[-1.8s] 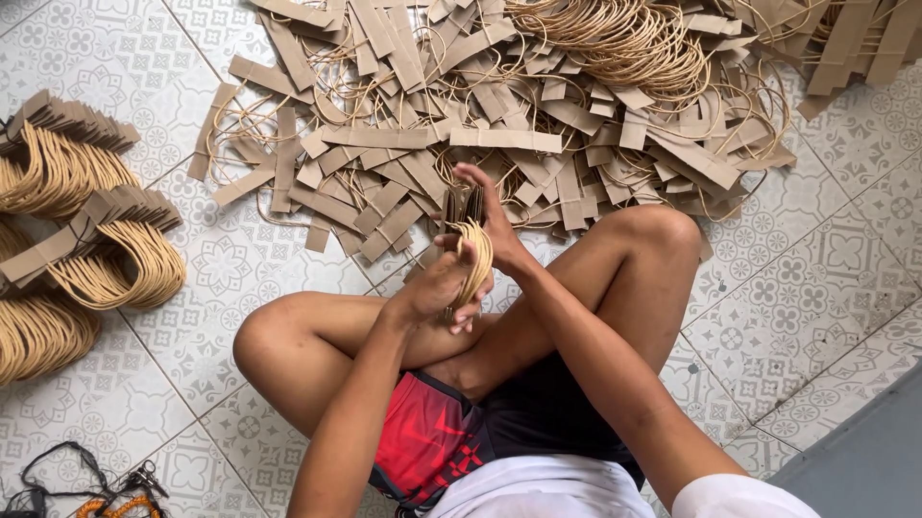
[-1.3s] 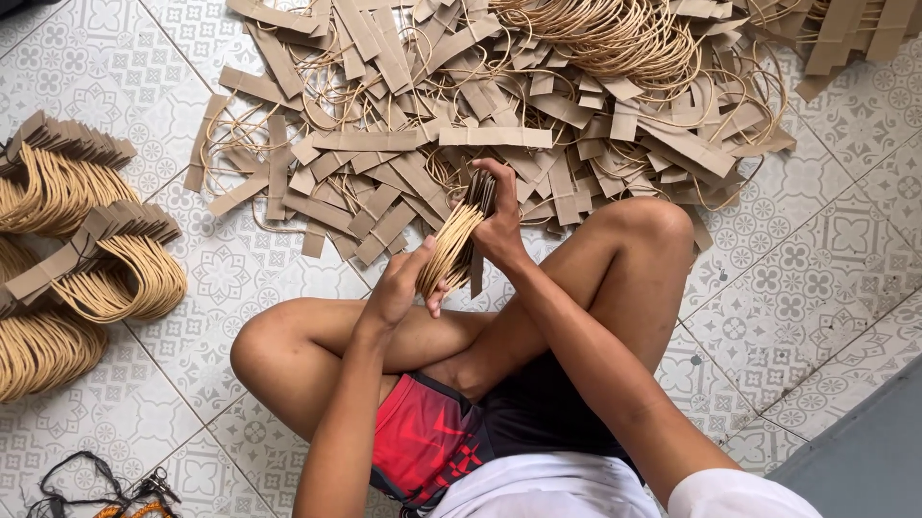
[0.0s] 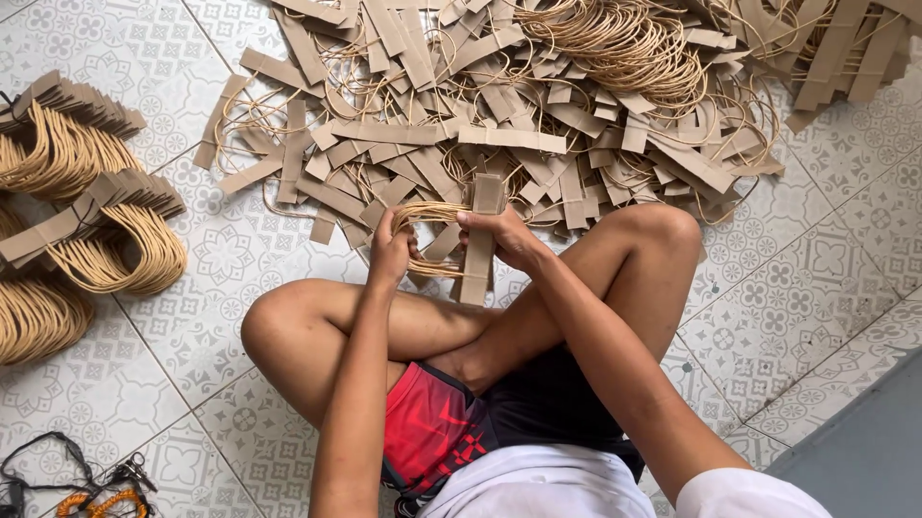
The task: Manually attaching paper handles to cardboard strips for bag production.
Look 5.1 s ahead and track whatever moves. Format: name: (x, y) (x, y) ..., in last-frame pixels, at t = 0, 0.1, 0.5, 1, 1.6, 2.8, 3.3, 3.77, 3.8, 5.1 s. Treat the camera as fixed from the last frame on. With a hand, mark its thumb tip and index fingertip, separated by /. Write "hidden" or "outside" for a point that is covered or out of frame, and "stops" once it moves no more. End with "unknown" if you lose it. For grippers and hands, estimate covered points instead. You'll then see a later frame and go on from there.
bundle of paper handles with cardboard strips: (454, 239) (456, 239) (456, 230) (460, 231) (452, 243) (432, 217) (435, 220) (431, 195) (426, 188) (442, 196)
left hand: (409, 228)/(414, 211) (409, 230)/(419, 216) (408, 219)/(417, 212) (419, 219)/(423, 214) (394, 201)/(397, 243) (382, 210)/(397, 233) (453, 267)/(455, 236) (453, 184)/(441, 156) (450, 176)/(436, 149) (423, 164)/(426, 161)
right hand: (458, 218)/(463, 207) (460, 210)/(466, 209) (461, 214)/(462, 209) (473, 189)/(462, 191) (476, 178)/(468, 193) (427, 244)/(450, 212) (434, 245)/(433, 209) (499, 176)/(466, 176) (514, 169)/(470, 172) (520, 170)/(488, 174)

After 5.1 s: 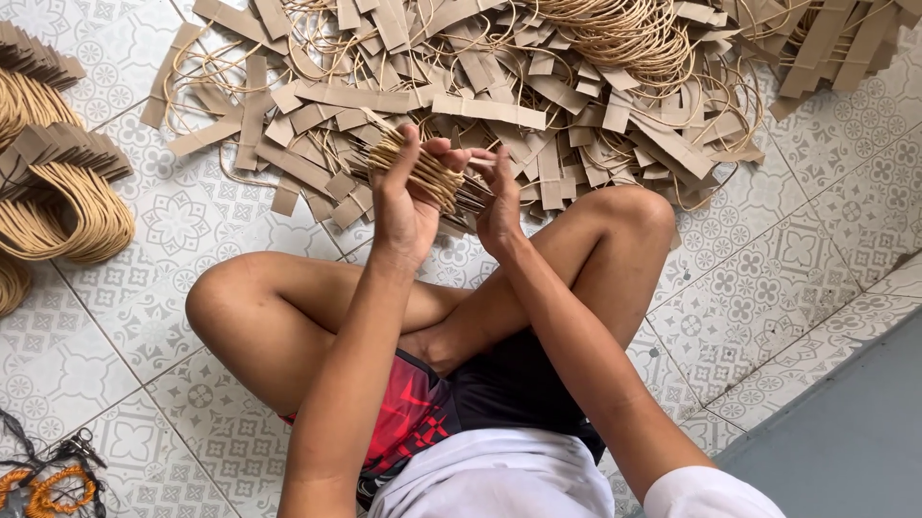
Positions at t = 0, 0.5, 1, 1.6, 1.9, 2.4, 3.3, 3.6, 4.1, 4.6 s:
bundle of paper handles with cardboard strips: (425, 173) (450, 207) (459, 187) (444, 191) (439, 190) (440, 205) (421, 200) (364, 188) (366, 194) (391, 200)
single paper handle with brown cardboard strip: hidden hidden hidden hidden hidden hidden hidden hidden (446, 163) (414, 194)
left hand: (404, 137)/(407, 134) (485, 225)/(492, 243) (464, 234)/(445, 209) (406, 203)/(407, 182) (398, 212)/(403, 185) (396, 222)/(399, 200) (362, 199)/(372, 239) (291, 184)/(326, 216) (361, 183)/(362, 183) (425, 213)/(412, 214)
right hand: (509, 148)/(475, 150) (437, 235)/(430, 177) (450, 192)/(476, 158) (475, 182)/(520, 131) (456, 177)/(492, 126) (456, 178)/(473, 150) (429, 214)/(471, 121) (460, 181)/(463, 168) (470, 163)/(463, 165) (434, 208)/(431, 202)

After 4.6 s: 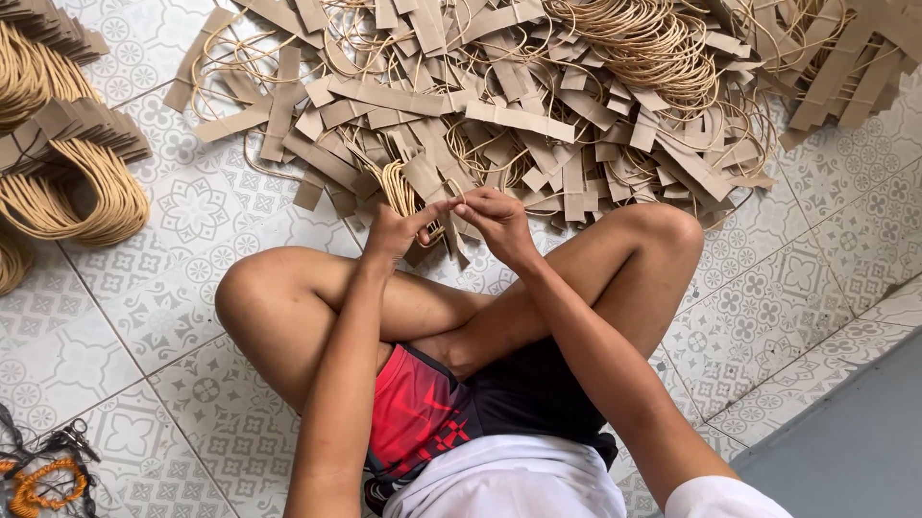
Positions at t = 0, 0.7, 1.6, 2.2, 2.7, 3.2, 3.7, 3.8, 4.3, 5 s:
bundle of paper handles with cardboard strips: (406, 199) (392, 191) (370, 190) (394, 191) (389, 191) (372, 191) (372, 195) (373, 198) (383, 193) (371, 190)
single paper handle with brown cardboard strip: (432, 194) (438, 194) (407, 201) (422, 179) (409, 175) (401, 198) (447, 173) (461, 167) (424, 168) (408, 179)
left hand: (440, 214)/(426, 214) (426, 194)/(412, 188) (391, 190)/(383, 189) (420, 214)/(402, 202) (431, 204)/(419, 205) (398, 184)/(378, 172) (368, 173)/(367, 176) (368, 174)/(368, 176) (376, 183)/(391, 189) (359, 177)/(381, 192)
right hand: (454, 209)/(452, 203) (516, 153)/(504, 177) (458, 200)/(452, 198) (460, 198)/(459, 191) (449, 221)/(450, 208) (445, 234)/(445, 221) (462, 193)/(466, 178) (468, 189)/(473, 179) (445, 216)/(435, 211) (472, 203)/(473, 183)

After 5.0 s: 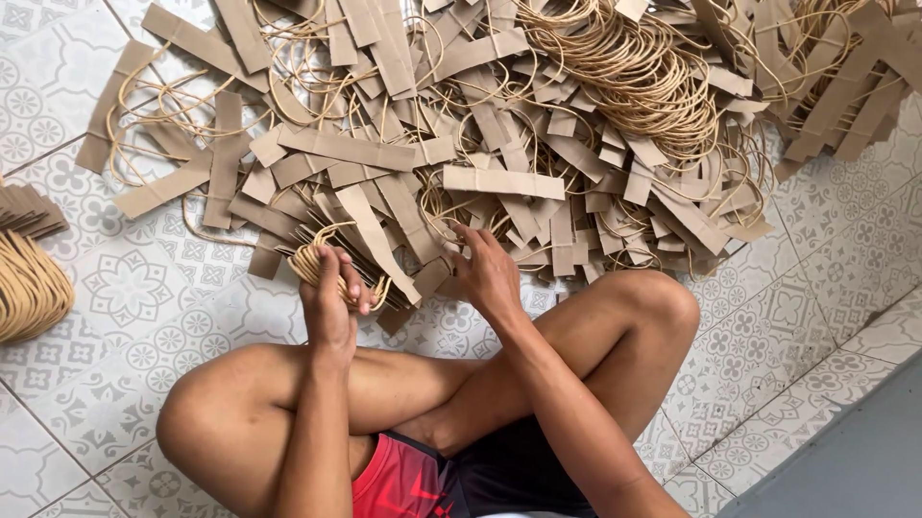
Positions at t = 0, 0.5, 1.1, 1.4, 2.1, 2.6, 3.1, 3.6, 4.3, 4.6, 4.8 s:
bundle of paper handles with cardboard strips: (331, 262) (350, 255) (351, 255) (387, 246) (367, 230) (372, 193) (405, 219) (405, 225) (370, 222) (355, 211) (374, 233)
single paper handle with brown cardboard strip: (375, 245) (375, 224) (386, 211) (429, 208) hidden hidden hidden hidden hidden hidden hidden
single paper handle with pale cardboard strip: (503, 183) (499, 194) (485, 251) (488, 307) (440, 295) (455, 288) (464, 310) (471, 323) (442, 290) (418, 267) hidden
single paper handle with tan cardboard strip: hidden hidden (519, 204) (519, 204) (512, 180) (507, 222) (482, 213) (480, 206) (481, 233) (562, 187) (565, 218)
left hand: (315, 250)/(343, 260) (377, 248)/(382, 234) (384, 265)/(391, 262) (397, 264)/(411, 262) (389, 219)/(400, 227) (388, 219)/(406, 242) (422, 228)/(436, 259) (397, 221)/(422, 255) (376, 204)/(398, 235) (385, 201)/(395, 208) (419, 214)/(431, 214)
right hand: (452, 256)/(453, 232) (450, 242)/(450, 234) (413, 315)/(413, 294) (434, 320)/(436, 234) (465, 252)/(467, 243) (464, 234)/(491, 239) (434, 271)/(469, 255) (439, 294)/(438, 219) (521, 196)/(492, 207) (555, 192)/(521, 189) (502, 236)/(495, 244)

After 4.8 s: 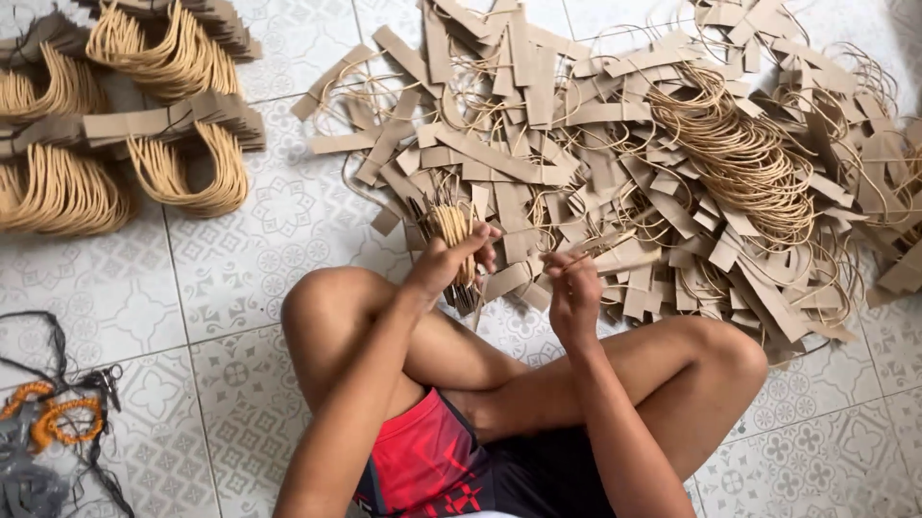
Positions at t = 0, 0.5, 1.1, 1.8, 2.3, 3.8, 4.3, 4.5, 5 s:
bundle of paper handles with cardboard strips: (451, 237) (452, 236) (459, 238) (478, 258) (465, 250) (460, 238) (469, 251) (475, 258) (470, 266)
single paper handle with tan cardboard strip: (605, 259) (544, 231) (511, 218) (529, 272) (520, 293) (530, 278) (523, 301) (528, 295) (510, 302)
left hand: (491, 228)/(497, 235) (488, 228)/(492, 249) (482, 230)/(491, 256) (522, 289)/(501, 317) (496, 247)/(492, 292) (508, 261)/(488, 301) (481, 257)/(485, 281) (492, 271)/(492, 289) (484, 273)/(490, 288)
right hand: (550, 265)/(542, 272) (475, 299)/(489, 302) (480, 293)/(487, 291) (538, 252)/(577, 206) (500, 262)/(551, 212) (511, 254)/(556, 212) (511, 258)/(541, 211) (514, 252)/(543, 228) (490, 265)/(515, 241)

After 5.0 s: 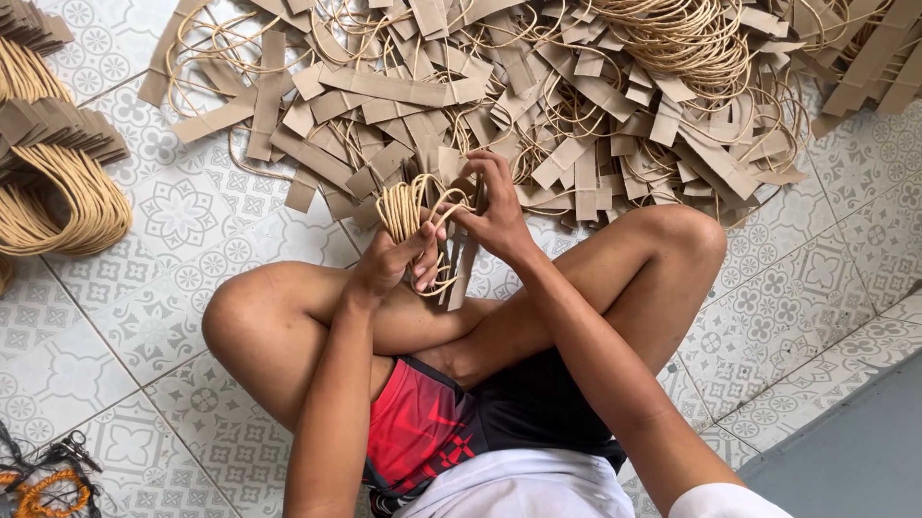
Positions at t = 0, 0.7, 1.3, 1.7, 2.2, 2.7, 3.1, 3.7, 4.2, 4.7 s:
bundle of paper handles with cardboard strips: (415, 216) (408, 198) (403, 199) (401, 206) (399, 220) (425, 219) (460, 226) (467, 229) (479, 232) (457, 229)
single paper handle with tan cardboard strip: (465, 248) (459, 225) (456, 221) (454, 229) (434, 270) (452, 257) hidden hidden hidden hidden
left hand: (429, 222)/(442, 236) (422, 220)/(429, 239) (413, 223)/(421, 242) (384, 213)/(402, 233) (401, 206)/(411, 250) (430, 212)/(429, 259) (493, 247)/(479, 287) (509, 243)/(477, 322) (512, 261)/(473, 335) (445, 216)/(416, 298)
right hand: (439, 208)/(460, 175) (469, 184)/(471, 131) (467, 181)/(459, 157) (461, 182)/(481, 127) (426, 221)/(443, 130) (426, 210)/(445, 148) (448, 210)/(452, 140) (431, 221)/(463, 159) (439, 218)/(472, 155) (480, 235)/(480, 133)

